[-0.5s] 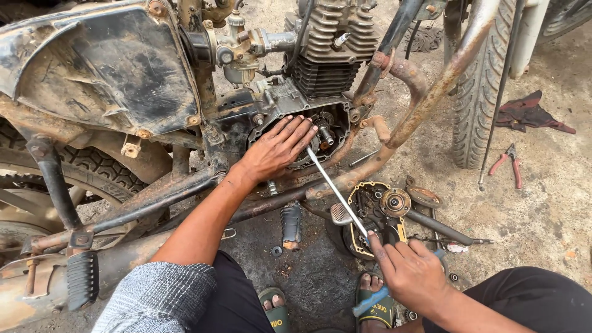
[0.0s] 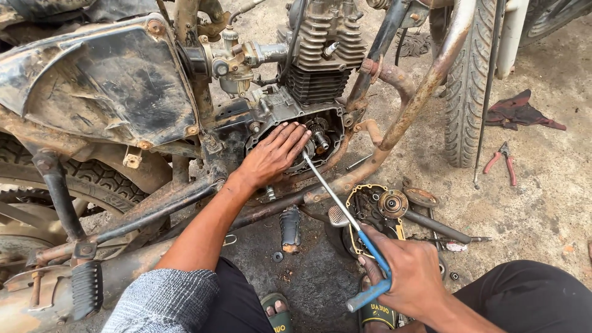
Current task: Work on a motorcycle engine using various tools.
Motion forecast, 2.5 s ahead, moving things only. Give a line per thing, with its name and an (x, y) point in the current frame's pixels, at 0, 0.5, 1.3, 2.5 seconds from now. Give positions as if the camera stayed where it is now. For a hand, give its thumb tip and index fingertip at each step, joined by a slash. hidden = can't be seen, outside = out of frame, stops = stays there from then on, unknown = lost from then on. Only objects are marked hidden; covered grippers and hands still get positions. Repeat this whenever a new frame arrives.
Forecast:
left hand: (286, 153)/(309, 129) (287, 150)/(307, 129) (282, 158)/(305, 128) (273, 163)/(303, 126)
right hand: (364, 261)/(364, 225) (359, 266)/(370, 255) (363, 275)/(364, 233) (368, 267)/(371, 235)

